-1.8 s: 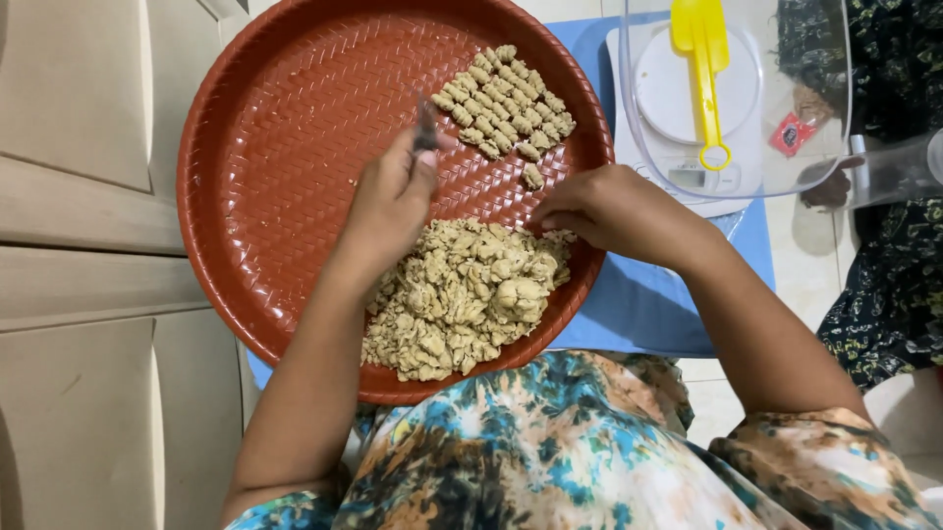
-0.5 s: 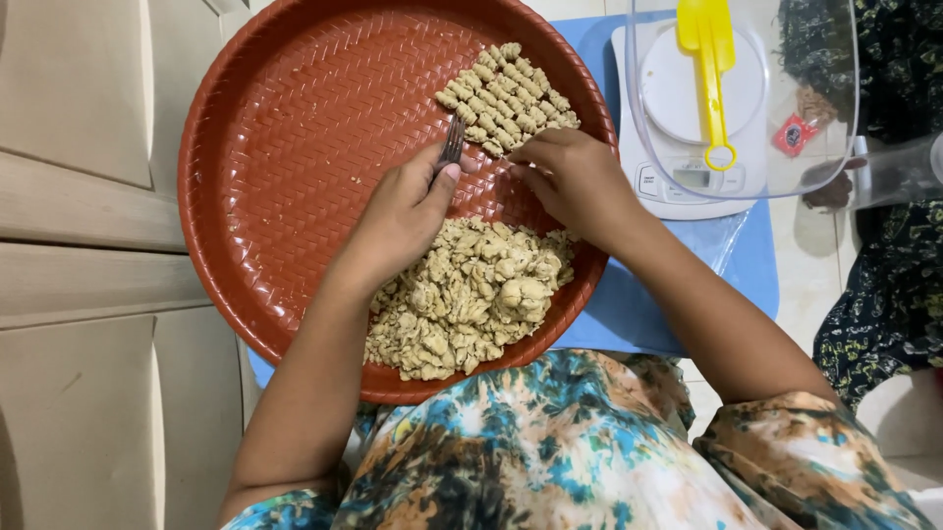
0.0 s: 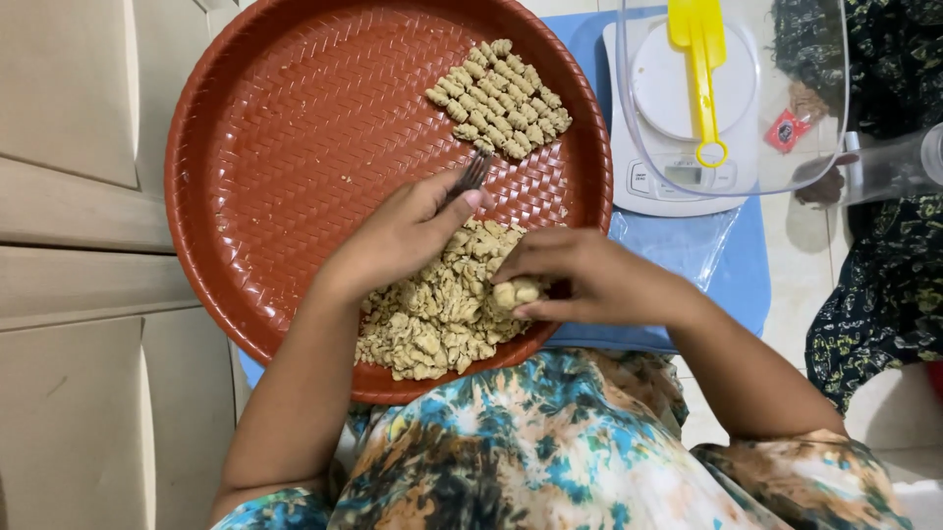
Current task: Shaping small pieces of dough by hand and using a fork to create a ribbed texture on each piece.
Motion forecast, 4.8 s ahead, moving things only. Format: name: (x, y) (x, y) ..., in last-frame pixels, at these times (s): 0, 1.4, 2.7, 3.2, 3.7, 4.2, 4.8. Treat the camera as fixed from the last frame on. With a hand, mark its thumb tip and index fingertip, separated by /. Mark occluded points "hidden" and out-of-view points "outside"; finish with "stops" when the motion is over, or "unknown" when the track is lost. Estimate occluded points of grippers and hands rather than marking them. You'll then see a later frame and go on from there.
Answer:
metal fork: (470, 178) (498, 230) (477, 176) (471, 182) (488, 203) (462, 177) (471, 189)
large dough lump: (514, 294) (507, 272) (515, 301) stops
small dough piece: hidden (556, 205) (505, 189) (496, 196) (497, 227) (492, 190) (507, 206)
left hand: (467, 207)/(483, 205) (494, 297)/(493, 265) (493, 209)/(486, 193) (496, 204)/(485, 225) (512, 239)/(484, 253) (495, 199)/(476, 224) (516, 209)/(503, 219)
right hand: (512, 316)/(502, 288) (553, 196)/(546, 201) (505, 184)/(499, 166) (499, 208)/(496, 177) (508, 211)/(522, 237) (539, 233)/(532, 222) (492, 231)/(490, 187)

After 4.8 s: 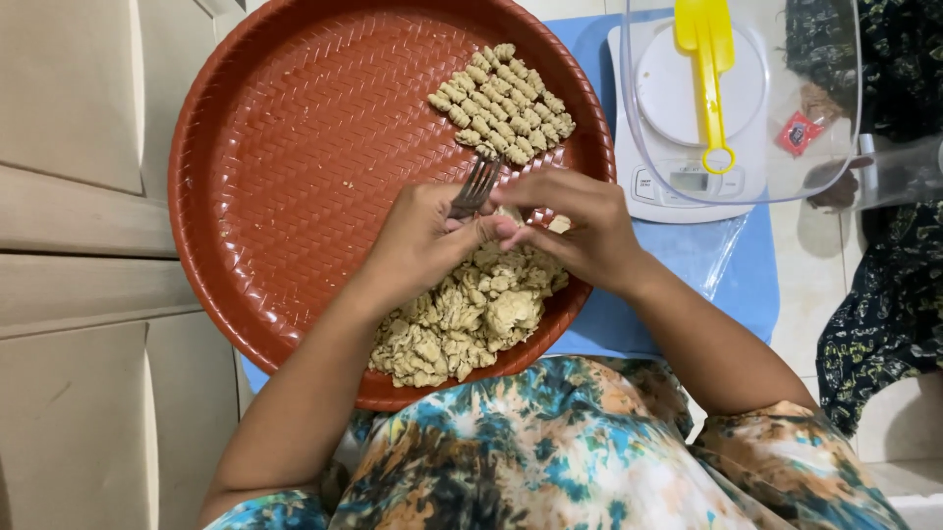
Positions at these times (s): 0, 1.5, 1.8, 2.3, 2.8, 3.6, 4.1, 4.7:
metal fork: (470, 197) (491, 207) (483, 207) (486, 214) (483, 212) (506, 203) (495, 217) (481, 234)
small dough piece: (507, 215) (510, 197) (503, 199) hidden hidden (520, 201) (515, 208) (504, 219)
left hand: (515, 218)/(503, 228) (491, 235)/(503, 243) (486, 232)/(501, 245) (489, 252)/(498, 248) (503, 235)/(508, 247) (511, 225)/(497, 251) (509, 219)/(513, 255) (522, 231)/(486, 270)
right hand: (491, 240)/(489, 195) (524, 196)/(519, 203) (517, 210)/(501, 207) (503, 206)/(497, 220) (504, 209)/(495, 193) (507, 202)/(511, 200) (523, 177)/(515, 204) (514, 200)/(518, 210)

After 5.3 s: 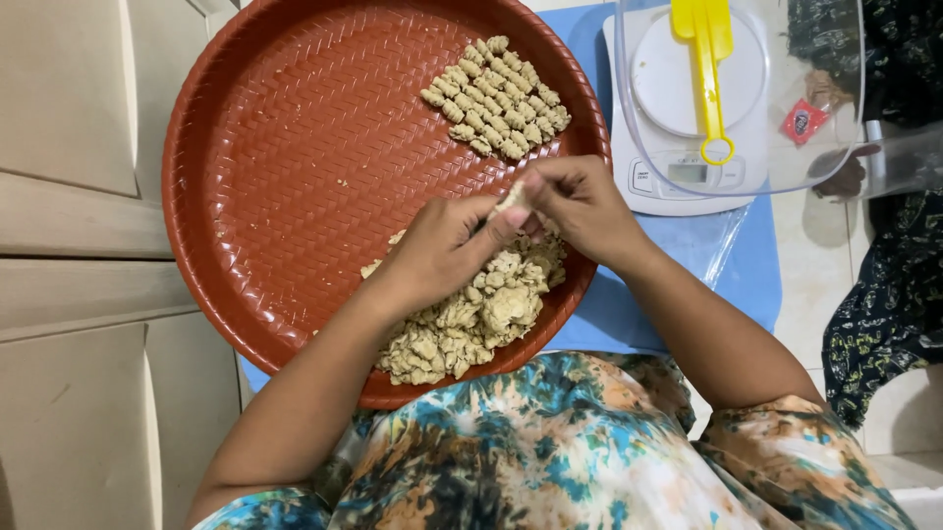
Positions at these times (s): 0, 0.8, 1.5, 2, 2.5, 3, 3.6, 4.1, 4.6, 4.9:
metal fork: (482, 228) (493, 225) hidden hidden hidden hidden (490, 223) (490, 231) (459, 193) (452, 198)
small dough piece: (511, 200) (507, 196) (518, 208) (512, 184) (501, 186) (501, 189) (503, 174) (506, 180) (465, 150) (475, 167)
left hand: (515, 216)/(490, 263) (496, 190)/(503, 255) (509, 230)/(516, 255) (497, 210)/(501, 249) (488, 210)/(497, 246) (494, 203)/(504, 245) (491, 199)/(508, 231) (496, 185)/(514, 234) (451, 153)/(478, 204) (483, 185)/(483, 228)
right hand: (514, 176)/(507, 210) (519, 176)/(514, 208) (530, 165)/(524, 205) (495, 198)/(509, 213) (511, 182)/(491, 147) (509, 186)/(511, 149) (494, 209)/(497, 200) (495, 215)/(527, 246) (485, 286)/(481, 233) (508, 217)/(523, 214)

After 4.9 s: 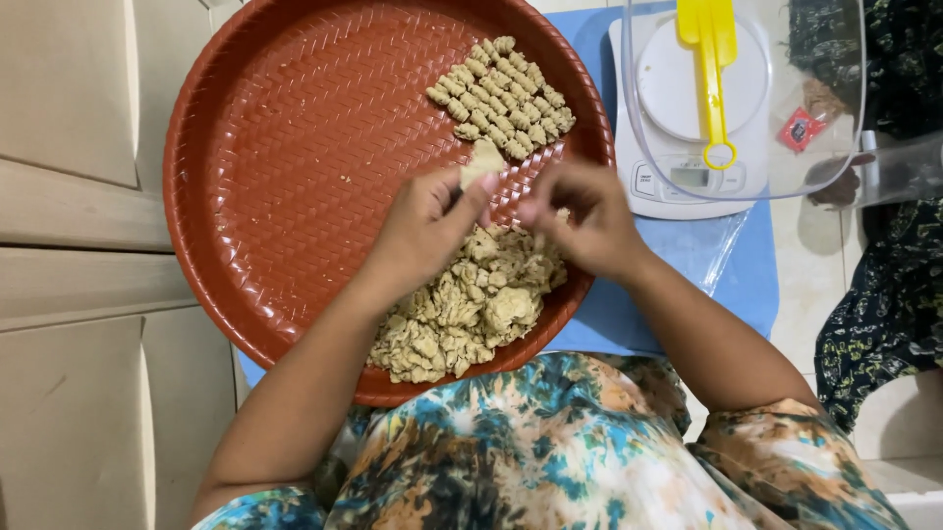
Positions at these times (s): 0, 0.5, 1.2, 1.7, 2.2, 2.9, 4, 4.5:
metal fork: (458, 196) (467, 216) (483, 216) (464, 234) (466, 243) (473, 209) (495, 216) (498, 217)
small dough piece: (482, 165) (499, 189) (499, 210) (486, 226) (503, 249) (488, 168) (504, 176) (509, 175)
left hand: (490, 183)/(489, 226) (500, 213)/(489, 245) (499, 235)/(475, 258) (502, 236)/(458, 246) (509, 256)/(470, 264) (471, 187)/(492, 214) (490, 181)/(529, 236) (485, 188)/(521, 232)
right hand: (513, 216)/(528, 214) (542, 160)/(525, 163) (510, 197)/(514, 176) (507, 201)/(501, 211) (503, 232)/(507, 250) (528, 185)/(531, 198) (494, 207)/(496, 202) (506, 191)/(503, 188)

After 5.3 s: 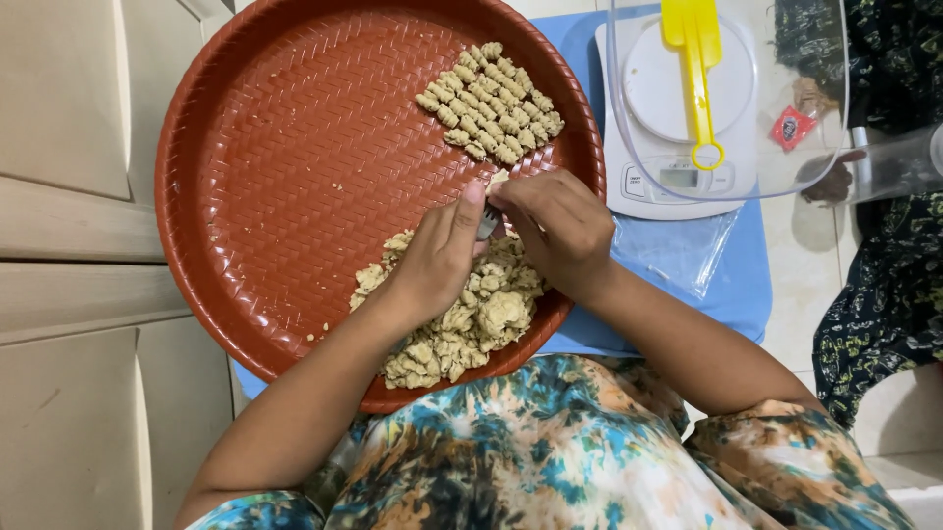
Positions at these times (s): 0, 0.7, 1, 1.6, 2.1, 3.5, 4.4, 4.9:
metal fork: (488, 221) (491, 221) (488, 222) (489, 222) (494, 219) (479, 207) (439, 178) (392, 148)
small dough piece: (497, 183) (497, 182) (499, 180) (503, 180) (503, 175) (503, 217) (511, 167) (500, 168)
left hand: (472, 204)/(496, 257) (476, 200)/(502, 253) (475, 195)/(503, 261) (478, 198)/(507, 261) (483, 196)/(505, 249) (511, 231)/(504, 193) (464, 181)/(473, 201) (405, 175)/(407, 160)
right hand: (500, 194)/(493, 195) (498, 190)/(494, 180) (492, 197)/(502, 178) (494, 197)/(508, 172) (515, 180)/(505, 177) (498, 188)/(511, 240) (499, 178)/(504, 159) (496, 153)/(504, 145)

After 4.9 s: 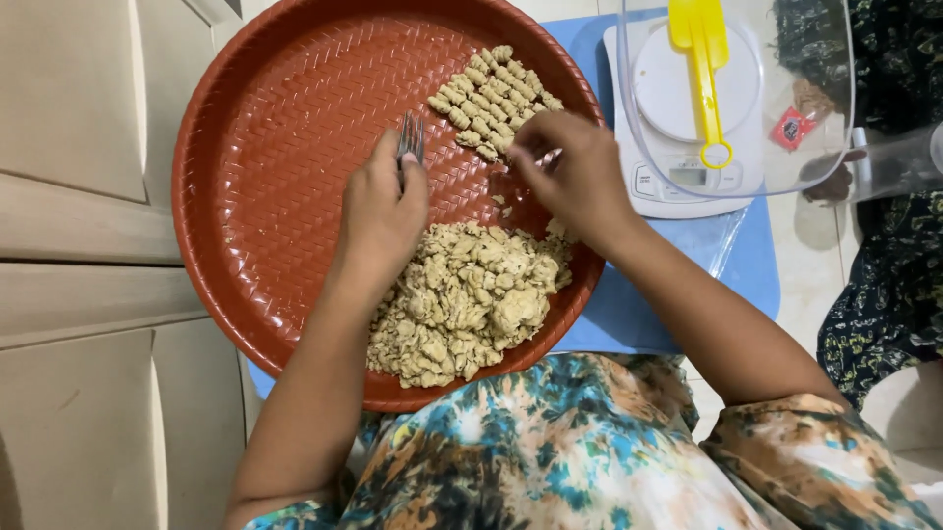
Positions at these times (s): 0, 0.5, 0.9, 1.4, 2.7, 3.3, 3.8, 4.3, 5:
metal fork: (410, 149) (420, 155) (420, 154) (427, 159) (426, 160) (438, 166) (471, 214) (464, 213) (494, 258)
large dough lump: (520, 311) (520, 311) (520, 311) (520, 311) (568, 221) (538, 216) (512, 226) (493, 223) (528, 253)
left hand: (423, 175)/(423, 161) (428, 183)/(435, 183) (423, 182)/(428, 186) (431, 188)/(436, 185) (432, 188)/(436, 180) (457, 172)/(451, 172) (514, 233)/(510, 243) (511, 242)/(491, 263) (527, 281)/(504, 272)
right hand: (510, 154)/(519, 146) (496, 169)/(500, 177) (549, 218)/(535, 214) (571, 249)/(559, 251) (562, 179)/(541, 195) (555, 186)/(534, 208) (491, 262)/(507, 204) (481, 247)/(501, 200) (523, 220)/(553, 260)

